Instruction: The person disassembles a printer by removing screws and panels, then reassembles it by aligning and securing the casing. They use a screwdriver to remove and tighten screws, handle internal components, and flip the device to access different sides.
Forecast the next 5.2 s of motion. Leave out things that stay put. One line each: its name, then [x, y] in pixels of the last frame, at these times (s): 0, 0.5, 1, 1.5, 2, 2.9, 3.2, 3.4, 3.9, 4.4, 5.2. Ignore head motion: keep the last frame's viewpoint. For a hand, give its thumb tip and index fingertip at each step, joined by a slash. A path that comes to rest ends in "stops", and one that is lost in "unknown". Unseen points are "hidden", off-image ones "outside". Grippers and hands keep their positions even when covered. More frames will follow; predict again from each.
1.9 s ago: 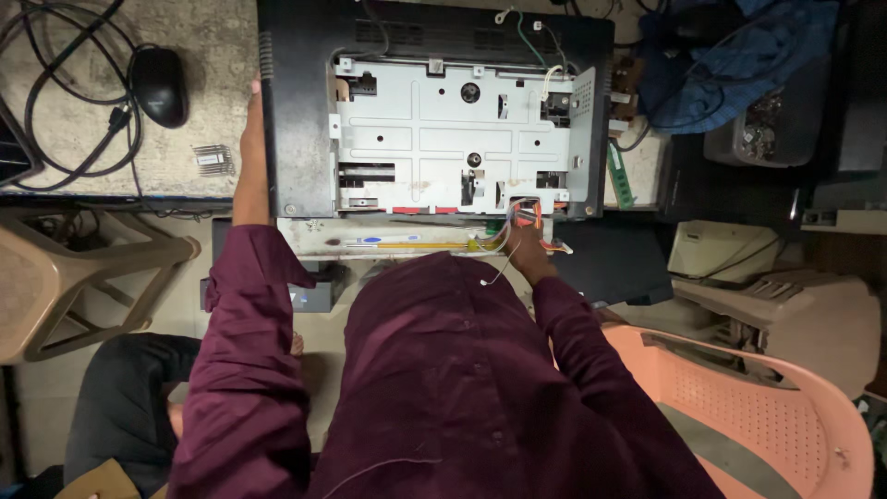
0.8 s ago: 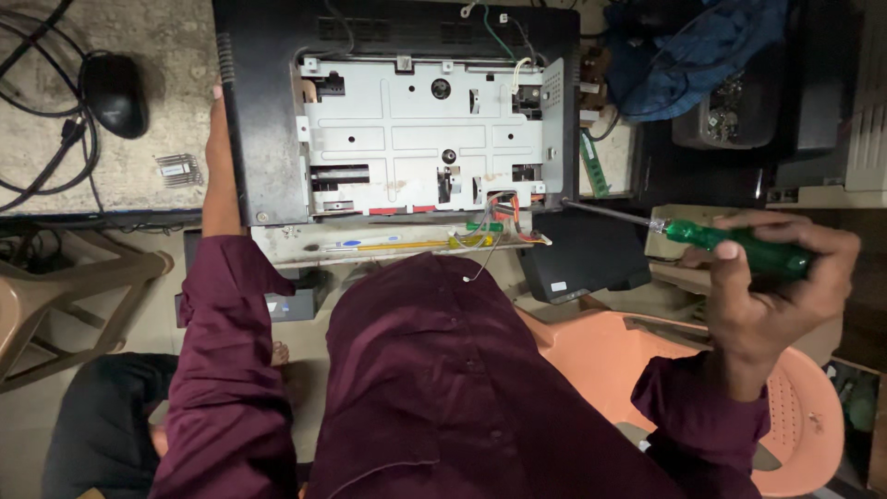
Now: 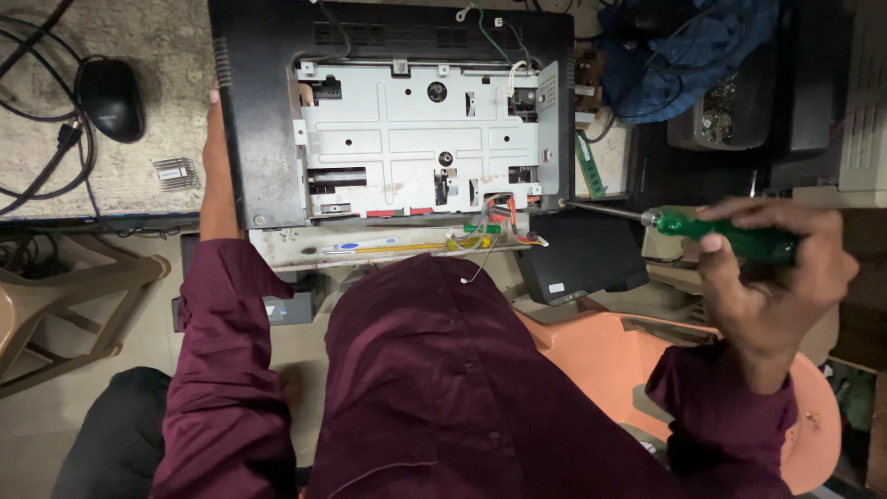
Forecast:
green-handled screwdriver: [676, 223] [660, 208] [667, 206] [650, 202] [648, 198] [648, 189] [646, 180] [652, 188] [655, 194] [647, 192] [653, 202]
left hand: [211, 94]/[248, 86] [215, 96]/[257, 91] [189, 78]/[157, 32] [645, 216]/[672, 190] [655, 229]/[652, 176] [635, 213]/[660, 169] [636, 206]/[647, 162] [636, 216]/[654, 171] [650, 218]/[684, 166] [658, 225]/[672, 168] [645, 220]/[657, 186]
right hand: [710, 221]/[752, 217] [684, 205]/[728, 207] [680, 198]/[717, 194] [666, 200]/[701, 182] [661, 215]/[704, 193] [665, 212]/[703, 180] [654, 191]/[703, 168] [661, 215]/[703, 179] [666, 221]/[694, 174] [661, 225]/[700, 180] [667, 232]/[707, 185]

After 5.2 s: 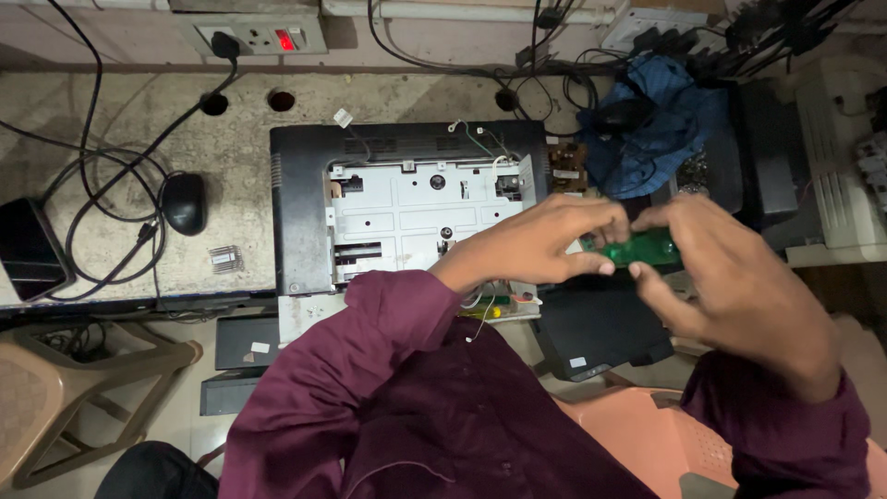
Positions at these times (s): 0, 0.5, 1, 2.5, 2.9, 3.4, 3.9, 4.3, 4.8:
green-handled screwdriver: [614, 254] [617, 257] [616, 255] [616, 259] [617, 260] [623, 259] [724, 258] [733, 248] [792, 241]
left hand: [613, 270]/[617, 242] [545, 279]/[558, 258] [541, 272]/[560, 264] [530, 267]/[564, 263] [540, 271]/[561, 266] [535, 276]/[562, 260] [548, 272]/[554, 258] [553, 271]/[554, 253] [571, 285]/[564, 276]
right hand: [627, 275]/[648, 234] [630, 274]/[650, 228] [631, 271]/[659, 215] [632, 291]/[653, 237] [635, 276]/[654, 233] [643, 273]/[667, 250] [786, 273]/[794, 263] [794, 276]/[797, 265] [780, 268]/[787, 258]

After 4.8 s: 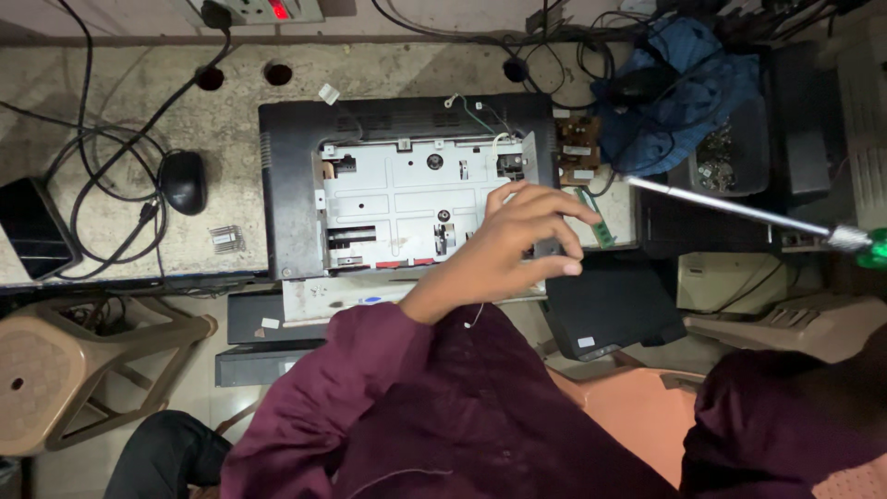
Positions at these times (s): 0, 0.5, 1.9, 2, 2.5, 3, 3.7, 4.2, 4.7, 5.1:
green-handled screwdriver: [825, 236] [732, 218] [563, 201] [521, 206] [332, 241] [259, 248] hidden hidden hidden hidden
left hand: [573, 272]/[566, 262] [376, 336]/[376, 328] [299, 293]/[300, 287] [291, 288]/[292, 283] [238, 258]/[233, 251] [227, 260]/[221, 252] [240, 264]/[243, 231] [221, 265]/[214, 240] [237, 267]/[215, 253] [230, 264]/[189, 246]
right hand: [807, 266]/[816, 254] [787, 233]/[800, 224] [631, 189]/[654, 169] [575, 189]/[596, 165] [356, 231]/[363, 201] [259, 252]/[252, 226] [193, 272]/[195, 225] [165, 270]/[155, 219] [202, 271]/[126, 253] [163, 301]/[137, 231]

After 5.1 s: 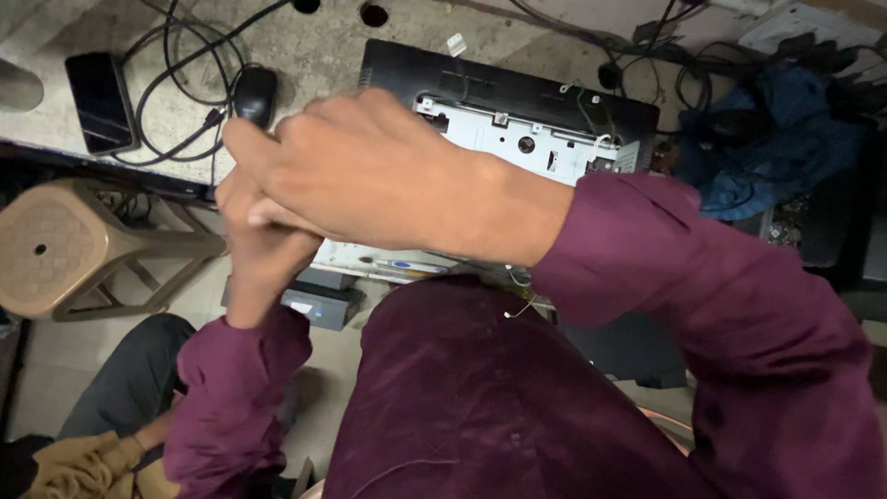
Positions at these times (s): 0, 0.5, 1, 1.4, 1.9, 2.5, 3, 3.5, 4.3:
left hand: [329, 196]/[301, 167] [327, 212]/[307, 170] [322, 209]/[308, 180] [318, 207]/[313, 179] [319, 218]/[320, 187] [322, 211]/[311, 173] [327, 210]/[308, 176] [329, 208]/[304, 176] [318, 219]/[312, 190]
right hand: [277, 210]/[277, 137] [310, 214]/[273, 151] [302, 208]/[269, 150] [337, 202]/[251, 149] [325, 210]/[240, 150] [328, 199]/[249, 143] [324, 212]/[248, 144] [301, 212]/[247, 141] [321, 213]/[249, 134]

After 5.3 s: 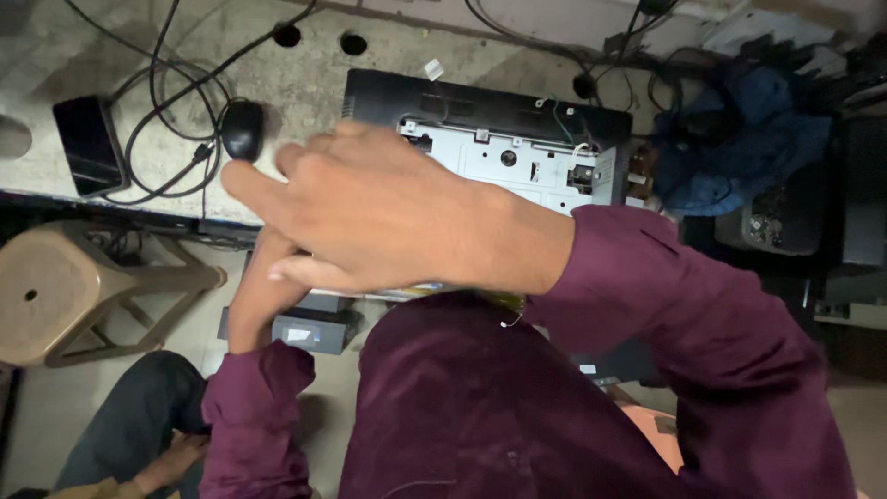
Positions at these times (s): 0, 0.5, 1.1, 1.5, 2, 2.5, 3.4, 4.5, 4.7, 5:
green-handled screwdriver: hidden [274, 228] [393, 193] [674, 213] [694, 254] [694, 257] [620, 296] hidden hidden hidden
left hand: [335, 255]/[335, 223] [323, 262]/[339, 228] [298, 229]/[288, 219] [311, 259]/[311, 257] [322, 269]/[317, 262] [328, 279]/[324, 276] [326, 266]/[324, 261] [400, 181]/[376, 190] stops
right hand: [299, 257]/[254, 181] [310, 239]/[279, 185] [472, 199]/[450, 142] [761, 208]/[760, 195] [773, 263]/[770, 256] [771, 270]/[772, 263] [604, 287]/[617, 280] [591, 212]/[612, 220] [594, 204]/[603, 208] [591, 202]/[604, 211]

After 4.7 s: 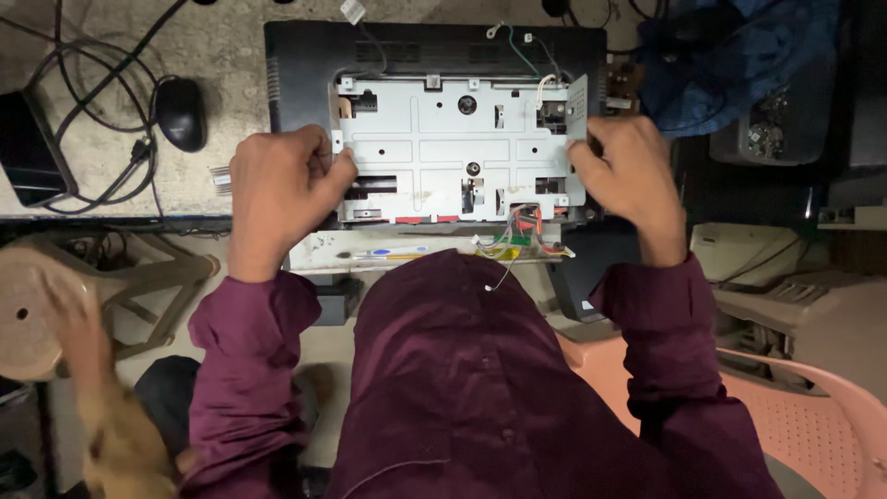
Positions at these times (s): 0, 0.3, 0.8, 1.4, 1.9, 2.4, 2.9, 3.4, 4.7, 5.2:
left hand: [348, 155]/[325, 167] [342, 158]/[319, 167] [338, 153]/[317, 170] [341, 157]/[321, 174] [338, 164]/[313, 157] [340, 163]/[310, 123] [340, 169]/[316, 110] [342, 167]/[316, 111] [567, 205]/[586, 191] [566, 199]/[586, 191]
right hand: [572, 146]/[585, 146] [569, 142]/[586, 150] [619, 143]/[611, 151] [573, 217]/[605, 163] [560, 213]/[595, 155] [561, 217]/[608, 187] [553, 214]/[589, 175] [557, 206]/[595, 157] [597, 240]/[566, 219] [601, 218]/[565, 223]

